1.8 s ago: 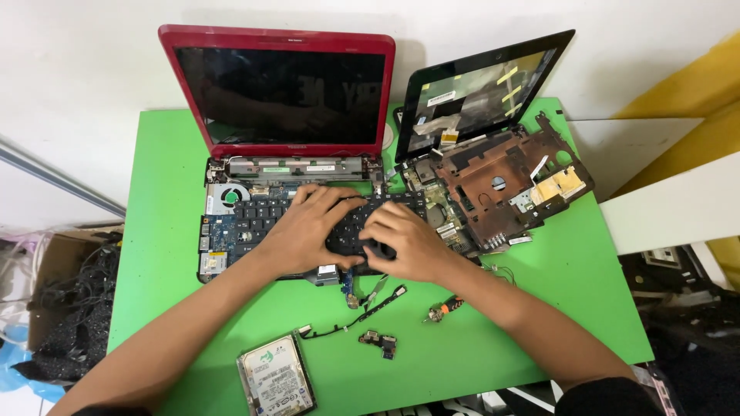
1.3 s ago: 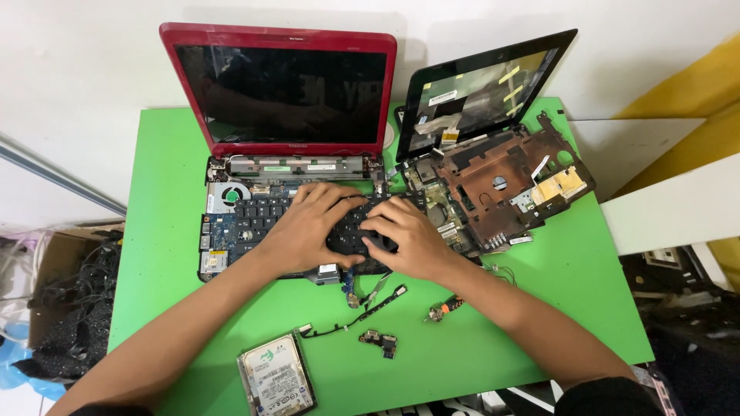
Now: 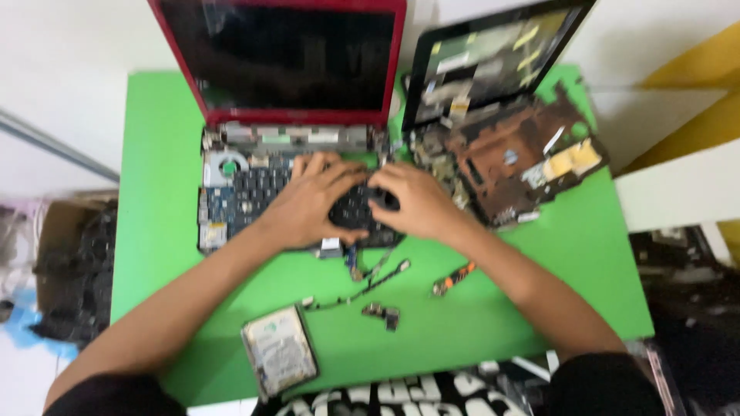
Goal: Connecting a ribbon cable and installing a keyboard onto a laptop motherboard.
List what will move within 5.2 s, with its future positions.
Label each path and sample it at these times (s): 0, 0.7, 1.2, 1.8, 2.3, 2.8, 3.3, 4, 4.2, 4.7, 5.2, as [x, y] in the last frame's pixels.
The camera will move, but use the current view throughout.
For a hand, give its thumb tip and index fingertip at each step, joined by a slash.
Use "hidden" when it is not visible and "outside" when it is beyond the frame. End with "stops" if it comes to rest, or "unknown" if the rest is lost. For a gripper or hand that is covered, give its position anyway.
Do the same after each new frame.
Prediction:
right hand: [371, 207]/[373, 190] [370, 201]/[374, 192] [378, 187]/[372, 178] [369, 216]/[370, 210] [368, 205]/[369, 193] [373, 185]/[374, 174] [373, 178]/[372, 166] [369, 182]/[363, 170] [367, 185]/[361, 178] [366, 185]/[361, 173] [359, 202]/[357, 189]

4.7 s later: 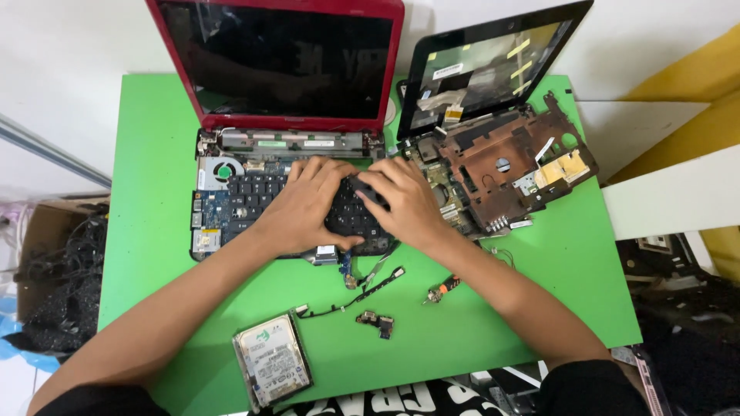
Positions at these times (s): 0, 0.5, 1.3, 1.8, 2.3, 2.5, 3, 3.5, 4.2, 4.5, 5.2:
left hand: [360, 248]/[356, 178] [361, 247]/[358, 177] [358, 249]/[354, 181] [359, 247]/[334, 182] [360, 248]/[339, 183] [361, 244]/[340, 183] [360, 244]/[341, 183] [336, 189]/[338, 185] stops
right hand: [362, 192]/[357, 180] [355, 209]/[353, 196] [356, 192]/[355, 182] [357, 196]/[356, 183] [355, 212]/[353, 202] [361, 203]/[355, 189] [357, 204]/[357, 192] [357, 206]/[357, 194] [355, 212]/[356, 203] [353, 223]/[352, 212] [353, 223]/[355, 214]

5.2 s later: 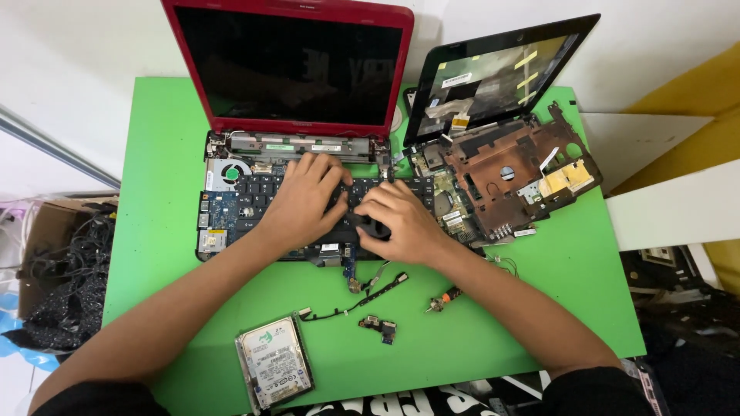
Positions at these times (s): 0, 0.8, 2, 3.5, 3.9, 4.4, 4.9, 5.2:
right hand: [357, 228]/[359, 219] [359, 237]/[356, 228] [358, 242]/[356, 235] [356, 240]/[355, 234] [358, 242]/[355, 236] [358, 242]/[357, 236] [355, 237]/[355, 227] [340, 241]/[336, 231]

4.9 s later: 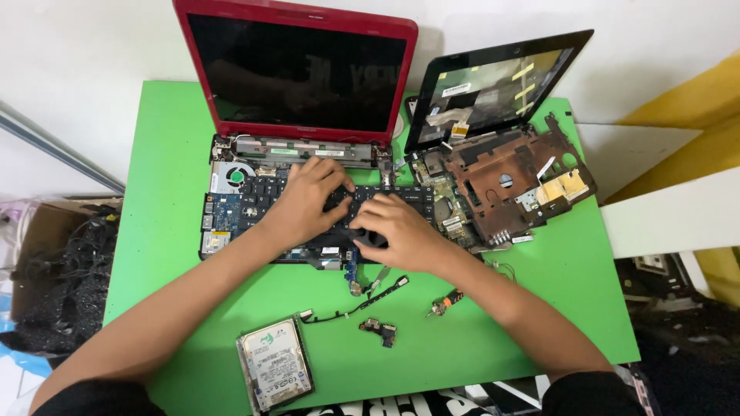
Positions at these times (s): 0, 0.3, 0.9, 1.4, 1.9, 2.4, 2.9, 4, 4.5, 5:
left hand: [349, 200]/[346, 192] [349, 201]/[345, 190] [343, 194]/[346, 184] [342, 196]/[346, 185] [328, 204]/[338, 188] [309, 187]/[324, 184] stops
right hand: [358, 242]/[357, 231] [343, 246]/[339, 235] [341, 232]/[340, 220] [337, 238]/[334, 224] [339, 249]/[335, 238] [332, 225]/[330, 213] [329, 229]/[329, 221] [328, 218]/[330, 203] [331, 204]/[336, 192] [333, 200]/[335, 189]

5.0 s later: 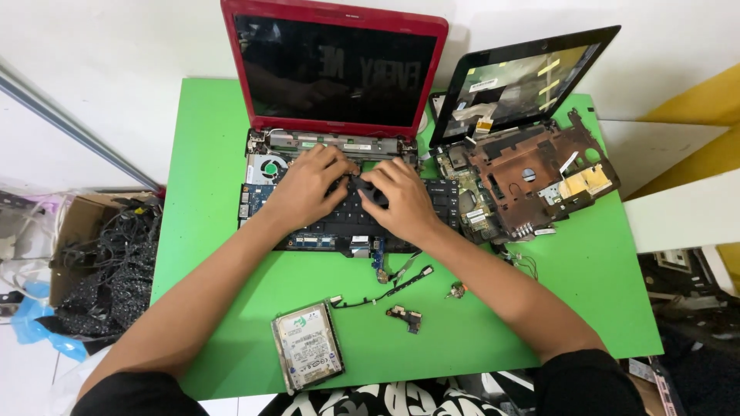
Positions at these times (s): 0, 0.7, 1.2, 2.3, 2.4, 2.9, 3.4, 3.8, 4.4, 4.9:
right hand: [361, 192]/[363, 181] [356, 203]/[358, 191] [362, 191]/[361, 181] [356, 193]/[356, 180] [355, 191]/[356, 180] [355, 198]/[351, 186] [352, 203]/[349, 193] [360, 185]/[356, 176] [361, 183]/[355, 176] [349, 205]/[345, 197]

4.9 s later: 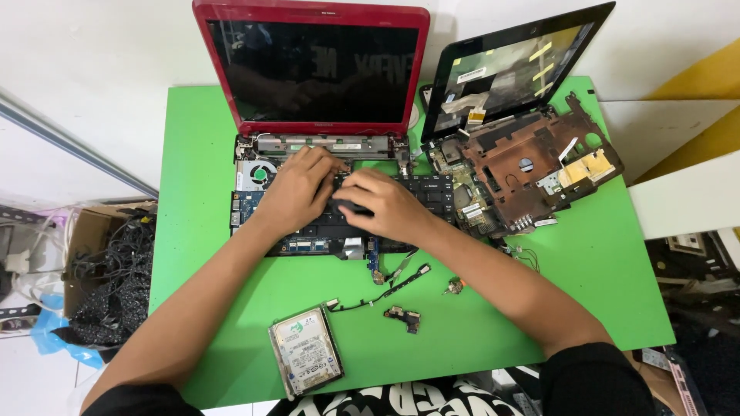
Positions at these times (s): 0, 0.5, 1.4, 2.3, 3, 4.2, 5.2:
left hand: [330, 174]/[340, 172] [331, 173]/[339, 172] [333, 176]/[338, 173] [346, 194]/[345, 173] [341, 190]/[343, 170] [337, 178]/[334, 177] [334, 178]/[337, 176]
right hand: [340, 207]/[336, 199] [337, 217]/[332, 208] [334, 241]/[328, 237] [334, 232]/[328, 226] [337, 217]/[334, 207] [332, 230]/[330, 220] [340, 207]/[331, 192]

